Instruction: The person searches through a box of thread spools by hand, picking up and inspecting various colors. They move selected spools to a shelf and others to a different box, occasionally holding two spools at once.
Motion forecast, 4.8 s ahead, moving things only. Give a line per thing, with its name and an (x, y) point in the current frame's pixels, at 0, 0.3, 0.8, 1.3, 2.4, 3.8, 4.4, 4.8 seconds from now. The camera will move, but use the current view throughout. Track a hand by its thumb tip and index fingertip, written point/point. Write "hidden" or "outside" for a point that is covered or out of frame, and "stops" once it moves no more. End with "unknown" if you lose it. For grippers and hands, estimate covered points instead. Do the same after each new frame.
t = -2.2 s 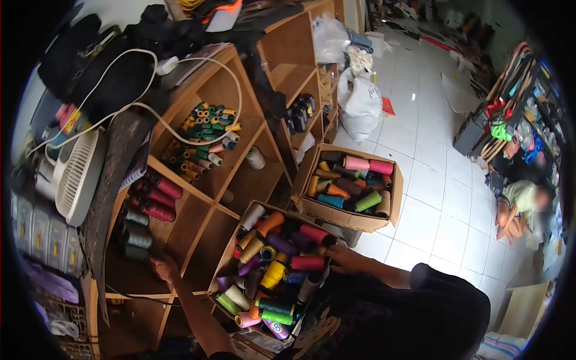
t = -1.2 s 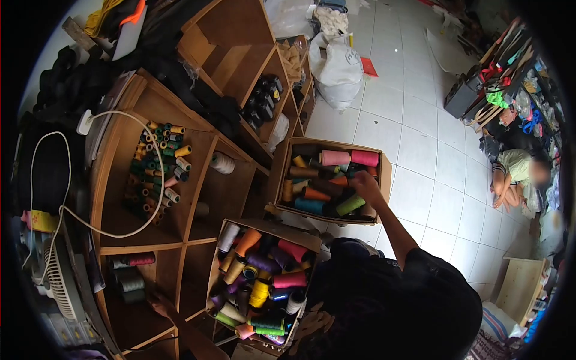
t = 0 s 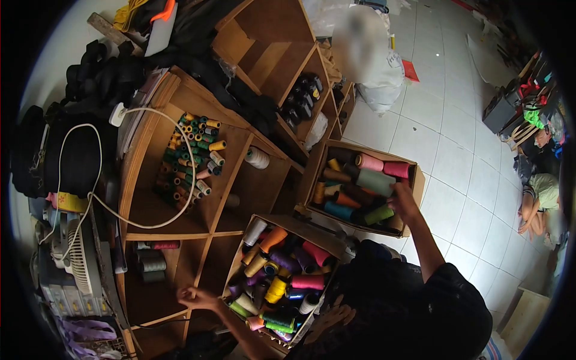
large pale blue-green thread spool: (375, 183) (297, 245) (283, 291) (315, 324) (304, 343) (275, 311) (276, 301) (272, 312)
left hand: (185, 288)/(184, 289) (307, 251)/(284, 234) (218, 309)/(205, 304) (326, 331)/(308, 322) (336, 349)/(310, 337) (301, 333)/(273, 306) (302, 317)/(273, 300) (292, 317)/(273, 301)
right hand: (391, 184)/(389, 188) (319, 238)/(311, 244) (298, 283)/(290, 291) (332, 317)/(329, 324) (300, 351)/(287, 338) (255, 314)/(251, 306) (258, 305)/(256, 299) (260, 315)/(251, 304)

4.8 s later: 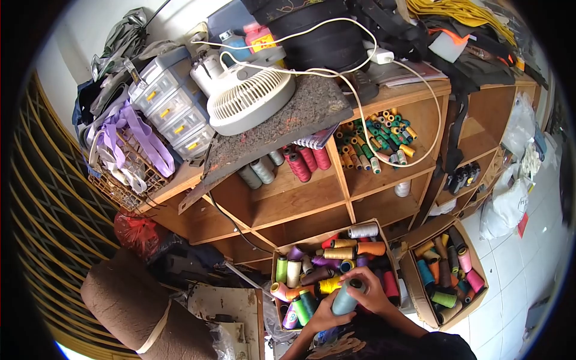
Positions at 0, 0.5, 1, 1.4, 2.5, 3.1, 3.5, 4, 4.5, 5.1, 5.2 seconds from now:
large pale blue-green thread spool: (347, 297) (339, 297) (331, 294) (333, 302) (344, 300) (369, 285) (379, 276) (377, 281) stops
left hand: (354, 314)/(351, 290) (343, 316)/(346, 294) (335, 313)/(337, 295) (332, 320)/(342, 299) (346, 322)/(353, 301) (377, 302)/(366, 267) (358, 307)/(358, 290) (358, 305)/(364, 278) (363, 293)/(363, 286) (359, 290)/(356, 282) (368, 294)/(364, 281)
right hand: (346, 291)/(349, 277) (336, 306)/(335, 277) (356, 336)/(331, 334) outside (345, 293)/(345, 280) (369, 281)/(373, 267) (395, 261)/(392, 252) (397, 267)/(390, 257) (392, 276)/(390, 260) stops

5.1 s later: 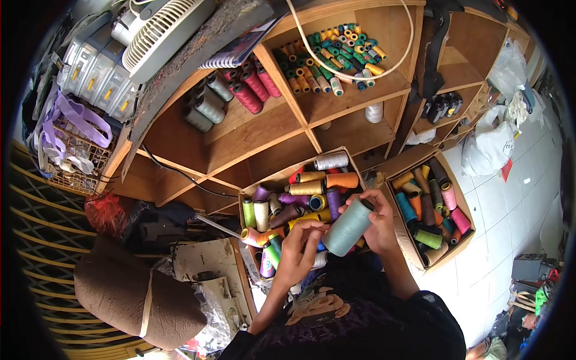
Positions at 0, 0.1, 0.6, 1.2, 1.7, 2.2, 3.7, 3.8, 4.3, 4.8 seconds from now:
large pale blue-green thread spool: (347, 228) (346, 229) (344, 227) (336, 227) stops
left hand: (324, 237)/(320, 227) (335, 242)/(328, 226) (331, 245)/(329, 237) (327, 246)/(322, 238) (322, 241)/(315, 231) (319, 239)/(314, 230) (325, 241)/(321, 231) (322, 239)/(317, 230) (317, 234)/(310, 228) (325, 237)/(320, 229)
right hand: (369, 215)/(361, 198) (365, 216)/(358, 198) (356, 215)/(351, 197) (349, 213)/(343, 197) stops

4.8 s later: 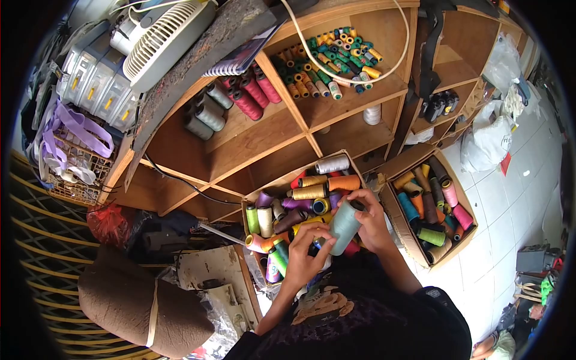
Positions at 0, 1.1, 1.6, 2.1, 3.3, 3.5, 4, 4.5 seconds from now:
large pale blue-green thread spool: (345, 227) (344, 233) (343, 236) (340, 235) (266, 228) (332, 240) (331, 236) (271, 205)
left hand: (332, 239)/(326, 231) (347, 255)/(331, 220) (346, 257)/(332, 221) (342, 254)/(329, 221) (249, 241)/(288, 218) (346, 259)/(326, 222) (342, 258)/(333, 225) (291, 218)/(277, 197)
right hand: (353, 215)/(349, 197) (354, 203)/(348, 198) (364, 195)/(352, 207) (354, 203)/(344, 209) (329, 238)/(326, 202) (330, 220)/(325, 194) (341, 222)/(339, 203) (342, 217)/(343, 208)

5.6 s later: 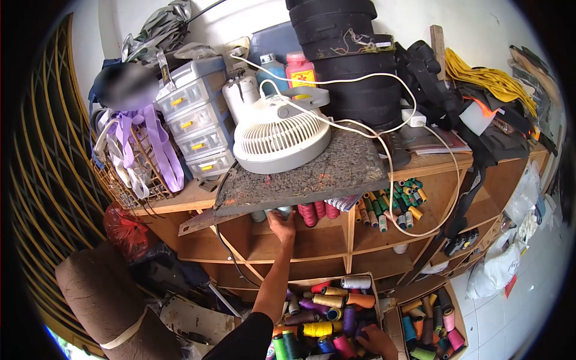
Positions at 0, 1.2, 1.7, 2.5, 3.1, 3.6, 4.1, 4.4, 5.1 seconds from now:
large pale blue-green thread spool: (284, 211) (283, 199) stops
left hand: (294, 212)/(279, 214) (300, 333)/(291, 321) (306, 348)/(290, 327) (303, 348)/(286, 327) (302, 351)/(274, 332) (296, 352)/(281, 341) outside/(277, 341) outside/(264, 349) (269, 359)/(261, 350)
right hand: (358, 339)/(363, 330) (353, 339)/(361, 326) (356, 345)/(363, 333) (399, 351)/(406, 342) (368, 350)/(370, 336) (365, 350)/(370, 334) stops

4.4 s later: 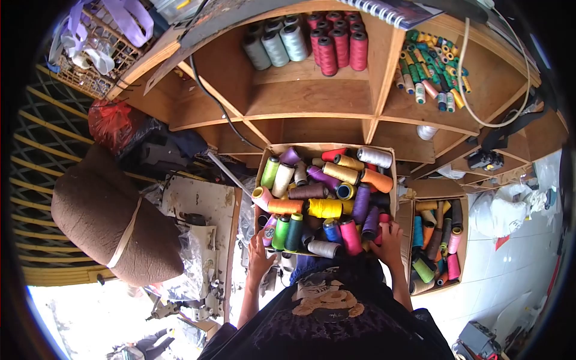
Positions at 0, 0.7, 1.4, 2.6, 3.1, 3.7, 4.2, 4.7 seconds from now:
small shiny grey thread spool: hidden hidden hidden hidden hidden (320, 180) (330, 194) (318, 216)
left hand: (275, 255)/(263, 230) (269, 243)/(260, 231) (271, 239)/(261, 226) (272, 240)/(263, 231) (272, 240)/(264, 228) (271, 240)/(263, 230) (269, 238)/(261, 220) (322, 221)/(322, 211)
right hand: (371, 243)/(382, 224) (370, 242)/(381, 224) (343, 244)/(346, 223) (324, 185)/(324, 181) (315, 196)/(321, 181) (318, 194)/(332, 176) (329, 202)/(337, 186) (321, 234)/(328, 210)

